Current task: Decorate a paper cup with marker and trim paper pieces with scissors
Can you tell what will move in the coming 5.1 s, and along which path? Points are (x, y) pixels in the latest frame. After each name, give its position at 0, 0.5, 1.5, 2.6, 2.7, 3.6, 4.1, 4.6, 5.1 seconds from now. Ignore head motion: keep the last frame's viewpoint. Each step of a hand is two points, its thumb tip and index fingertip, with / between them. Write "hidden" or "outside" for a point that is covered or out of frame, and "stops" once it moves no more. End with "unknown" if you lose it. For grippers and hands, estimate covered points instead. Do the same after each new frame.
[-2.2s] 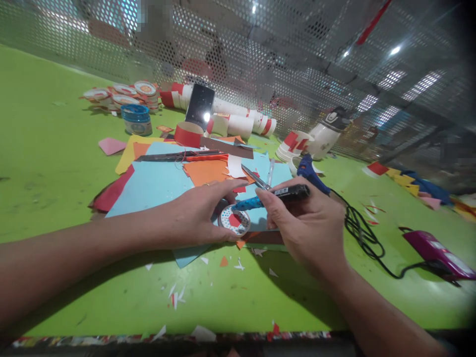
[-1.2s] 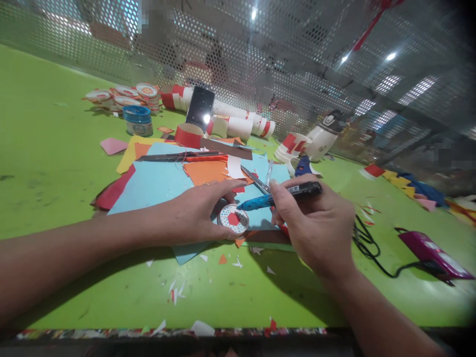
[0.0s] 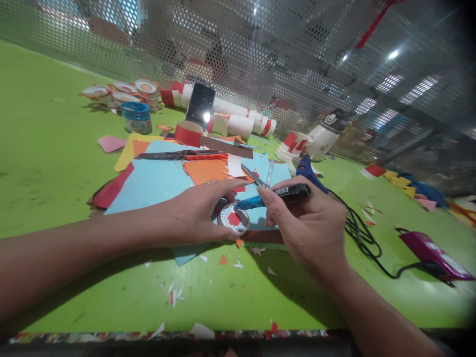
right hand: (260, 193)/(269, 201) (261, 193)/(269, 202) (266, 186)/(273, 202) (263, 191)/(272, 208) (271, 186)/(278, 208) (264, 189)/(273, 209) stops

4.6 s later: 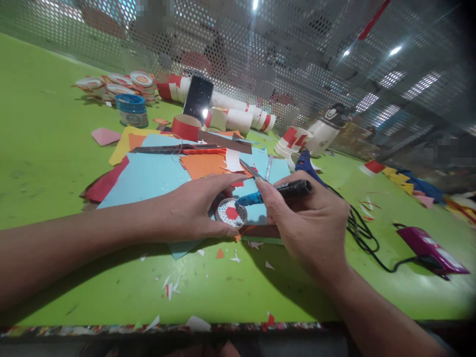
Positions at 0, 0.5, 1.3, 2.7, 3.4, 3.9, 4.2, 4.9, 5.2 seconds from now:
black marker with blue paint-covered tip: (272, 194) (273, 194) (275, 193) (281, 190) (272, 193) (270, 193) (268, 194) (294, 187) (274, 194)
right hand: (261, 184)/(272, 205) (259, 185)/(272, 204) (268, 180)/(273, 196) (276, 173)/(281, 198) (265, 179)/(271, 200) (261, 181)/(270, 203) (256, 184)/(265, 201) (284, 170)/(288, 191) (267, 179)/(273, 197)

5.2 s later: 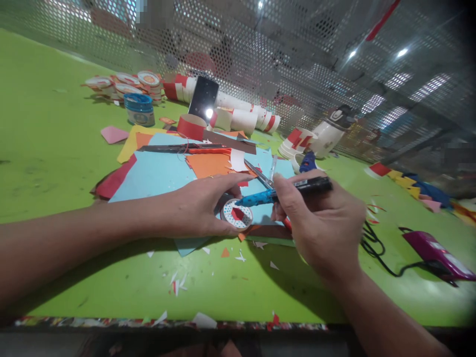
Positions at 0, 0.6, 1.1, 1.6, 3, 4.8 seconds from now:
black marker with blue paint-covered tip: (281, 193) (276, 194) (274, 194) (274, 195) (308, 175) (309, 136)
right hand: (274, 179)/(279, 196) (266, 182)/(272, 197) (267, 185)/(272, 198) (265, 184)/(271, 197) (320, 151)/(310, 166) (329, 117)/(316, 138)

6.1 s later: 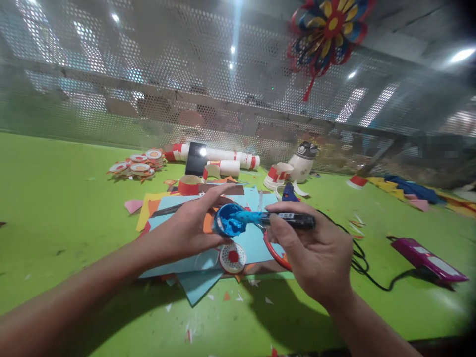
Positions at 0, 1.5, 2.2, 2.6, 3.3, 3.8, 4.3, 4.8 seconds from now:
black marker with blue paint-covered tip: (274, 218) (284, 200) (273, 203) (273, 205) (272, 222) (261, 226) (255, 230) (252, 232)
small jar of blue paint: (229, 220) (215, 209) (141, 179) (153, 184) stops
left hand: (229, 237)/(236, 187) (218, 225)/(220, 175) (153, 182)/(133, 165) (155, 172)/(141, 155) (233, 273)/(239, 220) stops
right hand: (269, 219)/(268, 213) (301, 185)/(292, 195) (283, 189)/(278, 197) (281, 190)/(280, 199) (276, 201)/(275, 216) (259, 215)/(263, 228) (251, 222)/(254, 230) (247, 225)/(251, 233)

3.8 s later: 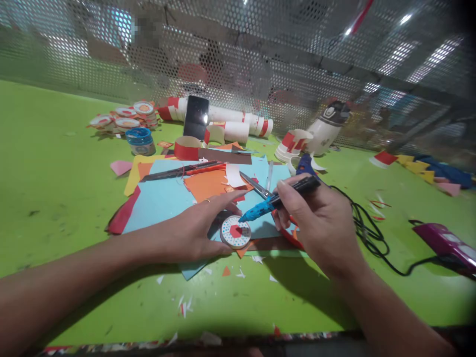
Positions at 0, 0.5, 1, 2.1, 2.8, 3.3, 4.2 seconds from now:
black marker with blue paint-covered tip: (278, 200) (268, 204) (264, 207) (269, 205) (265, 206) (265, 208) (268, 205)
right hand: (277, 185)/(279, 202) (264, 194)/(266, 205) (258, 198)/(261, 208) (264, 193)/(267, 206) (259, 197)/(263, 208) (258, 201)/(265, 212) (263, 194)/(268, 208)

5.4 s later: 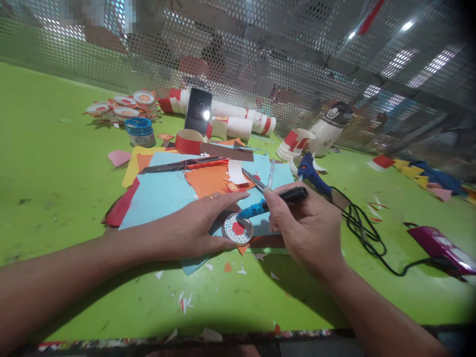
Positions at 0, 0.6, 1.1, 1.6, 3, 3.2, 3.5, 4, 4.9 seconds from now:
black marker with blue paint-covered tip: (271, 204) (270, 205) (269, 207) (278, 204) (307, 188) (300, 189) (295, 190) (292, 190) (293, 173)
left hand: (237, 244)/(249, 195) (239, 244)/(247, 195) (238, 243)/(248, 201) (238, 244)/(249, 199) (235, 243)/(248, 198) (238, 244)/(249, 196) (237, 243)/(248, 195) (237, 247)/(248, 192) (233, 254)/(246, 193)
right hand: (267, 195)/(271, 207) (264, 196)/(268, 208) (262, 201)/(265, 208) (271, 194)/(274, 204) (312, 171)/(308, 188) (305, 168)/(302, 188) (299, 170)/(297, 193) (296, 169)/(294, 196) (307, 146)/(301, 175)

